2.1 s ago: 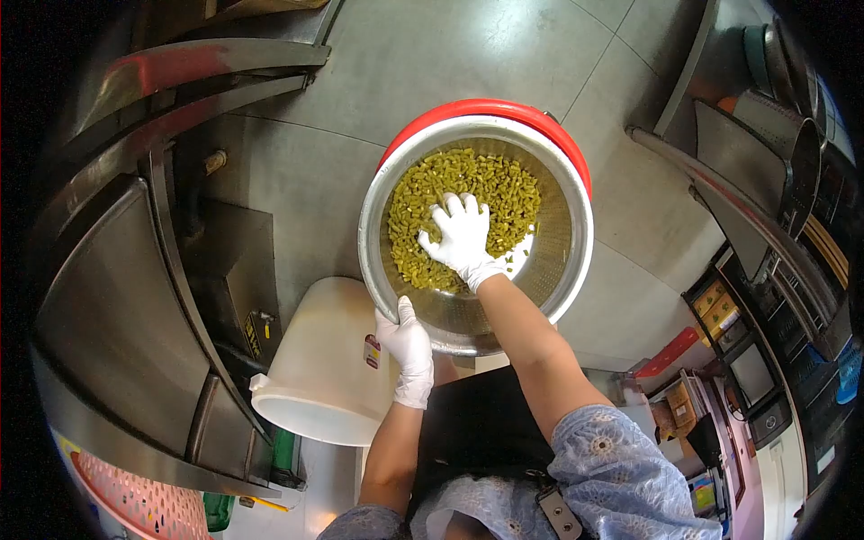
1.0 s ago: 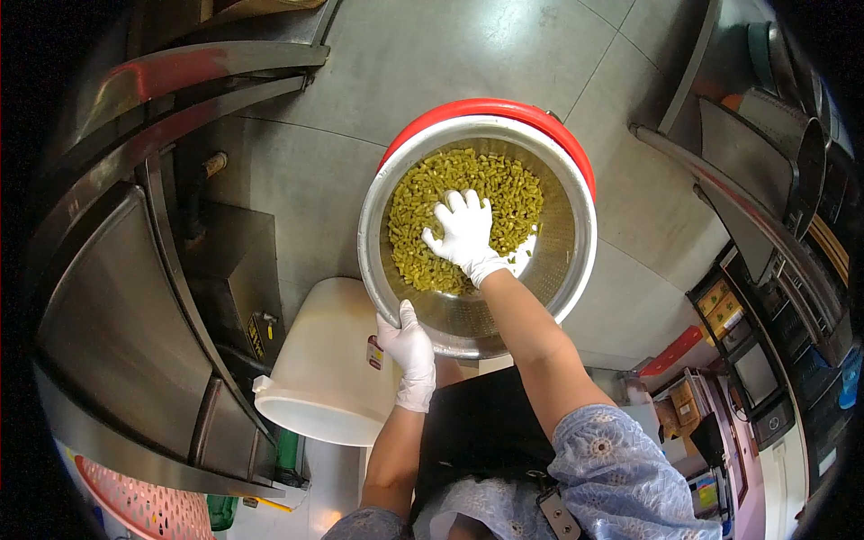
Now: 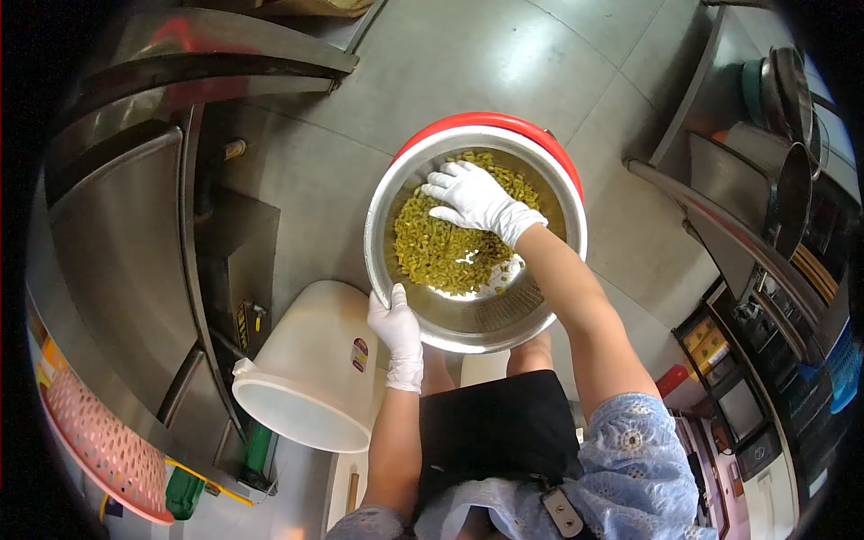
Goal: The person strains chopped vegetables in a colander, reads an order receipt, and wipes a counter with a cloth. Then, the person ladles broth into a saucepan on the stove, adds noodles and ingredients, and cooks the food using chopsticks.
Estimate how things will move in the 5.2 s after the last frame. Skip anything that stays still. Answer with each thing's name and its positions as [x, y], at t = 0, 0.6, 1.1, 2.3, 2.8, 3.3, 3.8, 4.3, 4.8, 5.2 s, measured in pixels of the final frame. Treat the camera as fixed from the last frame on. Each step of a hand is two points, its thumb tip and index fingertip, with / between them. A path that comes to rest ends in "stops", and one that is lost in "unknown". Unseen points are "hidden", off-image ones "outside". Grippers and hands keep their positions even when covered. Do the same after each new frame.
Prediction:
right hand: [432, 215]/[426, 191] [465, 228]/[470, 203] [466, 215]/[469, 198] [468, 206]/[470, 193] unknown

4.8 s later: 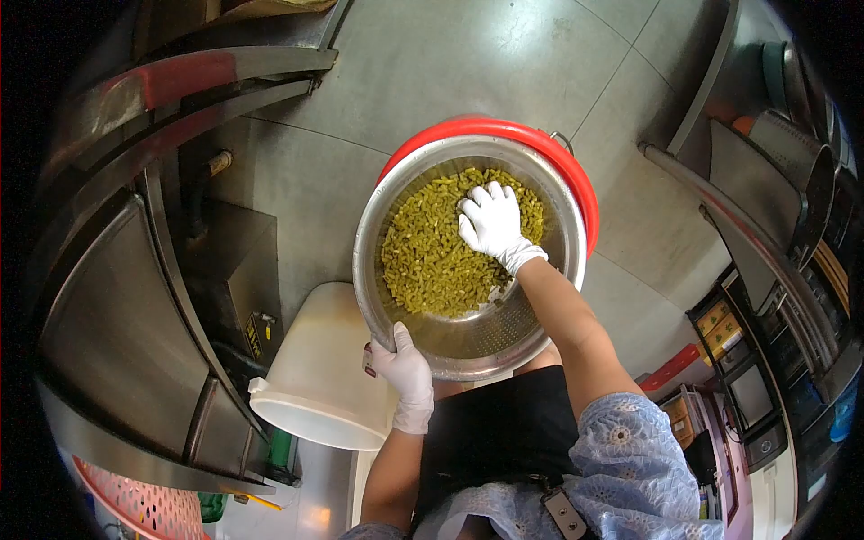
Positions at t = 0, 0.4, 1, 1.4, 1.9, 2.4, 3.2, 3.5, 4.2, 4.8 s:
left hand: [398, 323]/[388, 318] [400, 326]/[391, 319] [383, 311]/[372, 301] [394, 316]/[381, 309] [389, 316]/[379, 310] [388, 314]/[380, 311] [388, 314]/[377, 310] [389, 314]/[381, 310] stops
right hand: [463, 220]/[466, 208] [463, 220]/[465, 209] [531, 233]/[548, 220] [470, 191]/[490, 187] [445, 216]/[470, 199] [453, 206]/[469, 194] stops

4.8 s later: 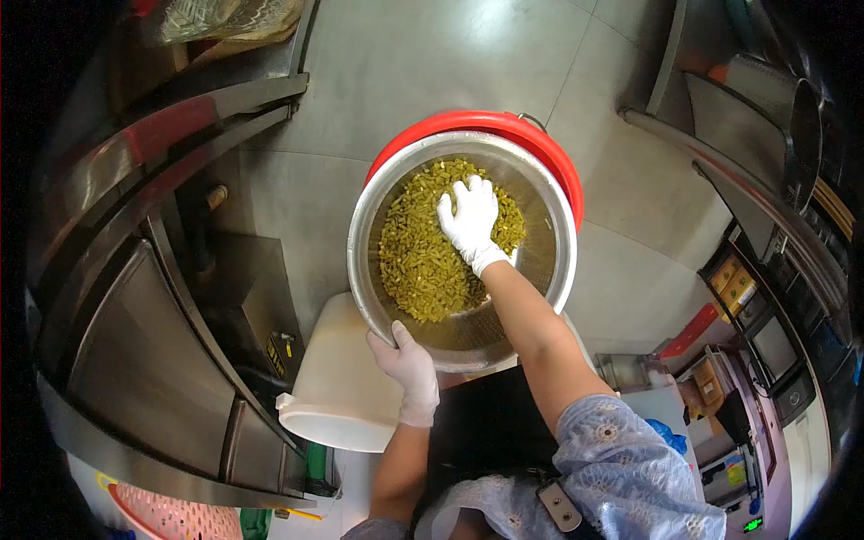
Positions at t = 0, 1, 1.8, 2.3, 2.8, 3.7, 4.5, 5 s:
left hand: [395, 323]/[386, 319] [420, 339]/[391, 333] stops
right hand: [442, 199]/[455, 192] [424, 197]/[471, 183] [450, 185]/[468, 180] stops

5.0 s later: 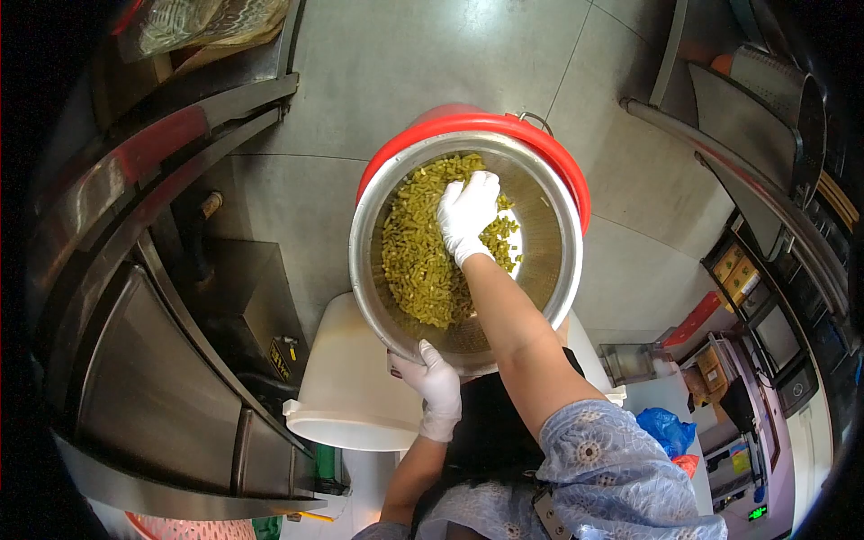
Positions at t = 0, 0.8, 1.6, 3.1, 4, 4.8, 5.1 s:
metal colander of chopped green beans: [466, 252] [469, 254] [474, 258] [484, 267] [477, 257] stops
left hand: [424, 342]/[387, 341] [425, 347]/[397, 342] [429, 347]/[402, 342] [432, 351]/[403, 346] [441, 349]/[400, 348] [447, 348]/[409, 343] [443, 350]/[409, 342]
right hand: [456, 182]/[472, 177] [454, 183]/[469, 178] [454, 183]/[468, 179] [504, 226]/[526, 203] [479, 182]/[489, 187] [481, 178]/[488, 182] [486, 178]/[494, 182]

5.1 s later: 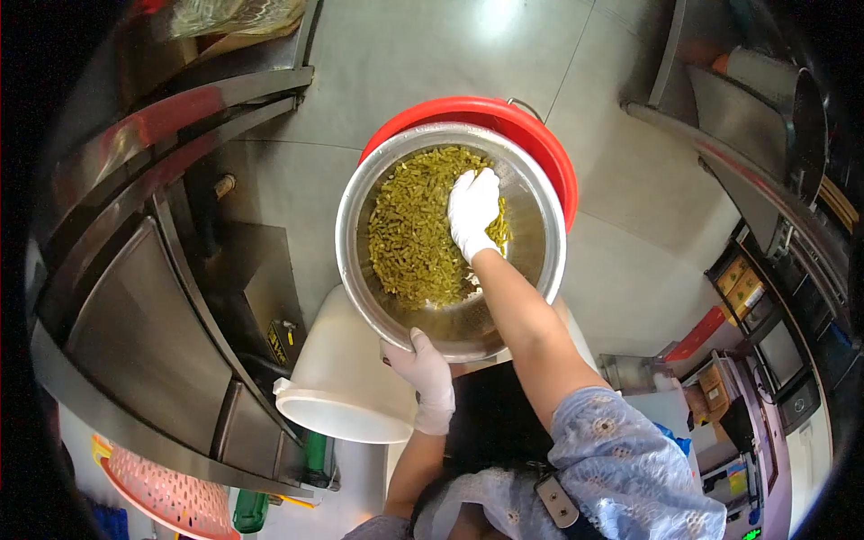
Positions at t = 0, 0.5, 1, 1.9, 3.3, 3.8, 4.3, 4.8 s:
metal colander of chopped green beans: [451, 242] [434, 257] [425, 251] [435, 248] [370, 303] [370, 303] hidden hidden
left hand: [416, 331]/[385, 321] [381, 307]/[376, 305] [385, 292]/[374, 293] [382, 301]/[383, 301] unknown
right hand: [470, 172]/[479, 177] [416, 232]/[427, 198] [446, 250]/[451, 231] [526, 225]/[527, 219] unknown

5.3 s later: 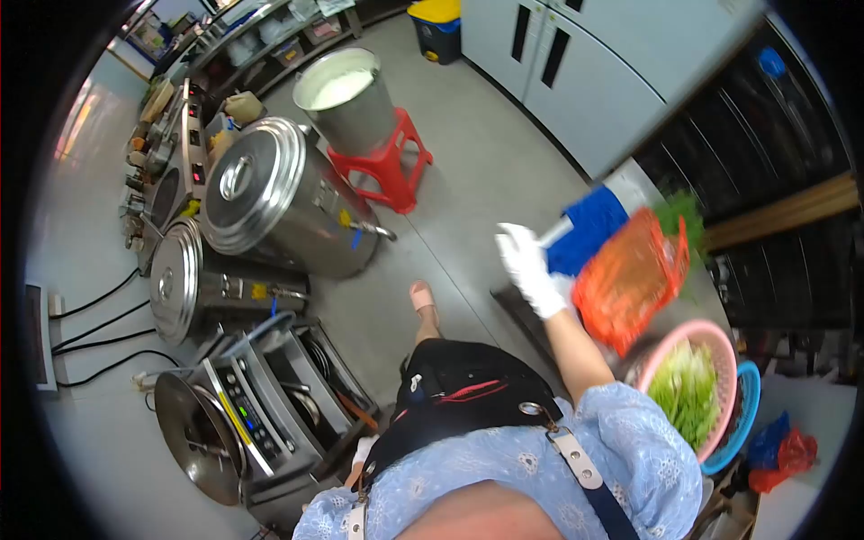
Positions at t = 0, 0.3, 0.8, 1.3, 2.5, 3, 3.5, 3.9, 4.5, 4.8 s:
left hand: [384, 420]/[378, 419] [334, 303]/[334, 305] [400, 66]/[401, 65] [376, 15]/[377, 17] outside outside outside outside outside outside
right hand: [502, 240]/[506, 228] [575, 208]/[591, 203] [561, 107]/[566, 105] [420, 14]/[420, 16] outside outside outside outside outside outside

